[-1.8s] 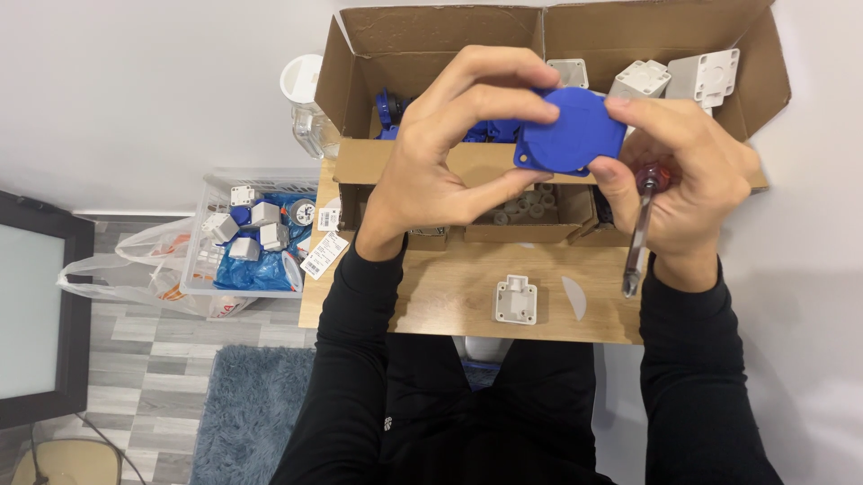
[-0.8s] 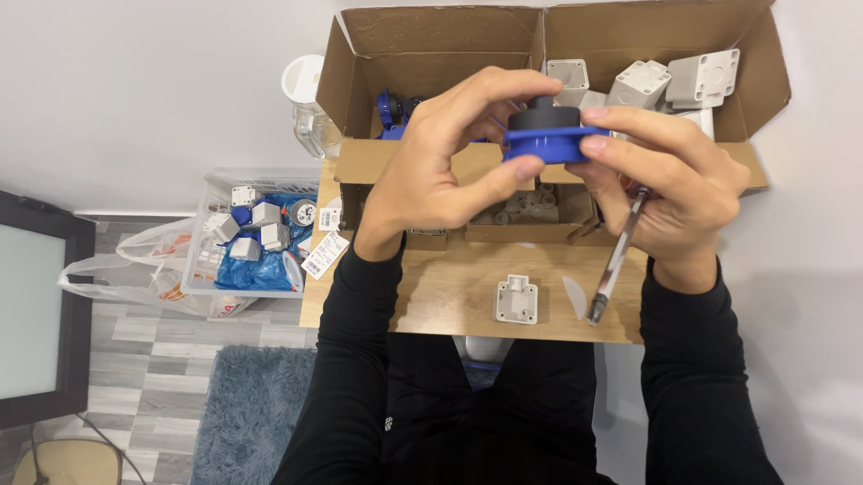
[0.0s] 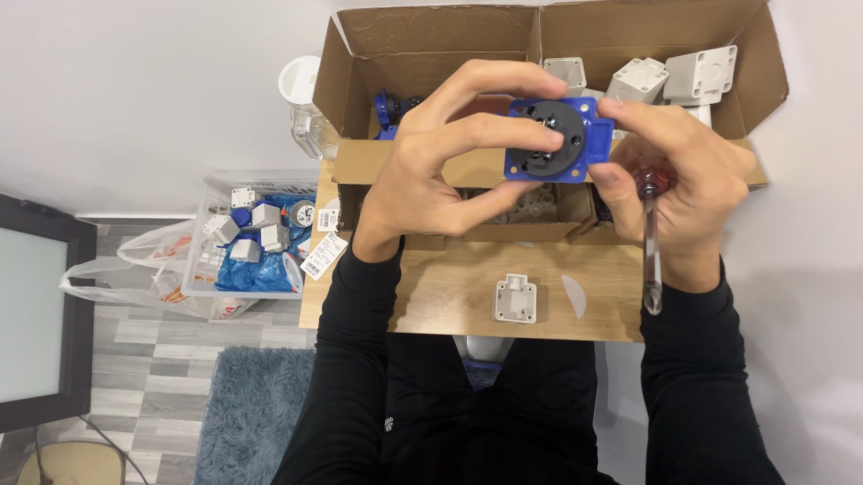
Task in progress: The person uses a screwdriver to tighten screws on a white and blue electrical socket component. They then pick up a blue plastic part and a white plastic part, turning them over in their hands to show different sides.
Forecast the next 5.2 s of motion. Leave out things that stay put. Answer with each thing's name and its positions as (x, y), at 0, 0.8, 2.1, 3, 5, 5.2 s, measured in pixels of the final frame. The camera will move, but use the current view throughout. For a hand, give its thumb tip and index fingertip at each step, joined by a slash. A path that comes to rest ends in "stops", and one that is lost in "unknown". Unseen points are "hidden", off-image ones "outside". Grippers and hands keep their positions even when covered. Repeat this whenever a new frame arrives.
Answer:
blue socket with black terminal block: (556, 139) (540, 138) (487, 91) (453, 73) hidden hidden
white plastic socket housing: (515, 299) (515, 299) (515, 299) (515, 299) (530, 225) (562, 177)
red-handled screwdriver: (651, 224) (617, 232) (612, 230) (610, 232) (558, 232) (593, 223)
left hand: (541, 165)/(555, 140) (540, 167)/(552, 103) (518, 141)/(468, 58) (481, 110)/outside unknown
right hand: (600, 155)/(611, 105) (586, 146)/(592, 136) (583, 138)/(608, 114) (585, 141)/(601, 115) (531, 268)/(510, 211) (543, 227)/(554, 157)

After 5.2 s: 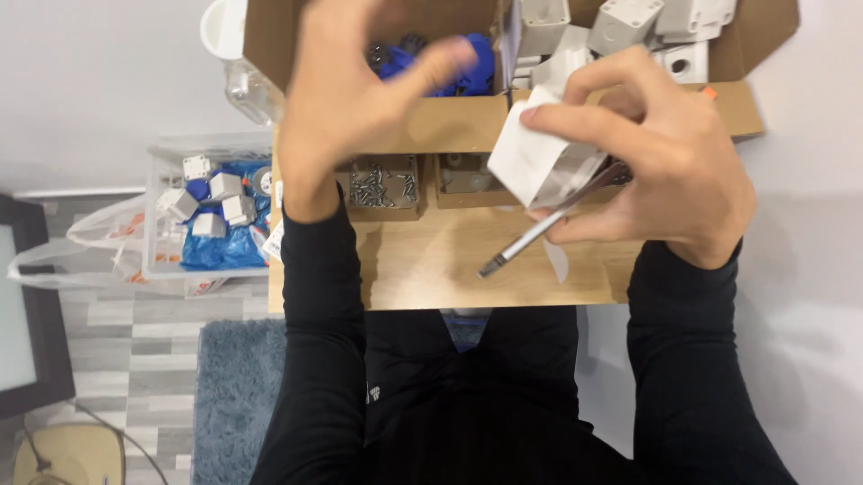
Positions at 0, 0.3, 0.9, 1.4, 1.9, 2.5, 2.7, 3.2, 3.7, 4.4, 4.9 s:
white plastic socket housing: (543, 152) (573, 107) (583, 97) (585, 105) (586, 113) (580, 120) (580, 118) (574, 105) (569, 89) (568, 120) (572, 127)
red-handled screwdriver: (580, 199) (609, 177) (630, 197) (634, 209) (635, 217) (631, 222) (631, 220) (642, 217) (656, 210) (642, 204) (641, 206)
left hand: (491, 75)/(457, 10) (561, 141)/(585, 22) (527, 116)/(576, 27) (513, 113)/(577, 31) (514, 124)/(570, 41) (506, 133)/(568, 39) (506, 135)/(563, 39) (528, 148)/(548, 3) (557, 148)/(523, 12) (550, 162)/(511, 74) (557, 180)/(515, 81)
right hand: (523, 204)/(534, 123) (525, 161)/(582, 66) (545, 155)/(654, 49) (558, 176)/(650, 67) (563, 184)/(652, 79) (561, 181)/(649, 85) (555, 173)/(648, 86) (572, 190)/(663, 62) (594, 149)/(674, 54) (594, 122)/(657, 71) (597, 138)/(655, 79)

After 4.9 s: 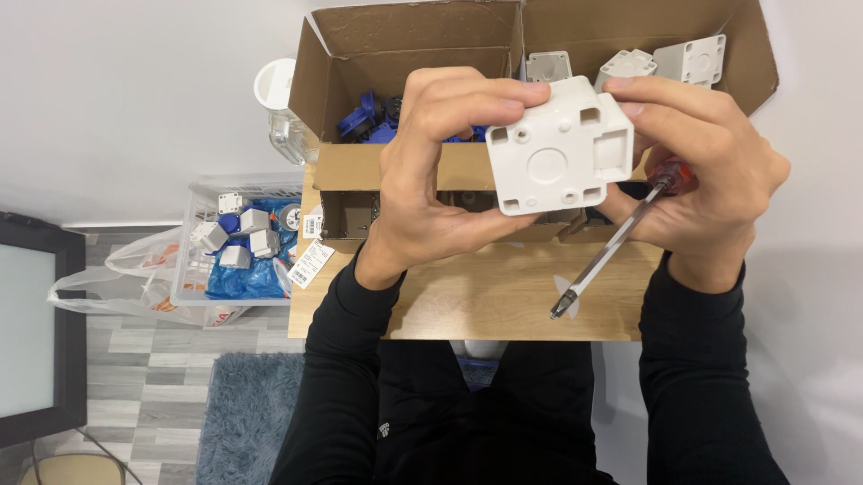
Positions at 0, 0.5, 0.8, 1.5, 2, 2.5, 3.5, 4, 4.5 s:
white plastic socket housing: (558, 148) (559, 152) (561, 153) (563, 154) (558, 151) (548, 94) (573, 100) (601, 65) hidden
red-handled screwdriver: (631, 225) (627, 226) (626, 227) (624, 228) (630, 228) (716, 213) (616, 164) (609, 90) (598, 75)
left hand: (553, 198)/(514, 115) (555, 206)/(516, 119) (558, 206)/(516, 122) (558, 207)/(519, 123) (564, 204)/(512, 101) (541, 136)/(510, 49) (559, 129)/(557, 58) (523, 87)/(499, 24) (519, 86)/(508, 48)
right hand: (589, 166)/(636, 117) (588, 161)/(631, 117) (584, 154)/(631, 118) (586, 159)/(632, 116) (583, 177)/(636, 115) (669, 135)/(739, 80) (566, 136)/(607, 63) (613, 89)/(618, 40) (585, 83)/(605, 75)

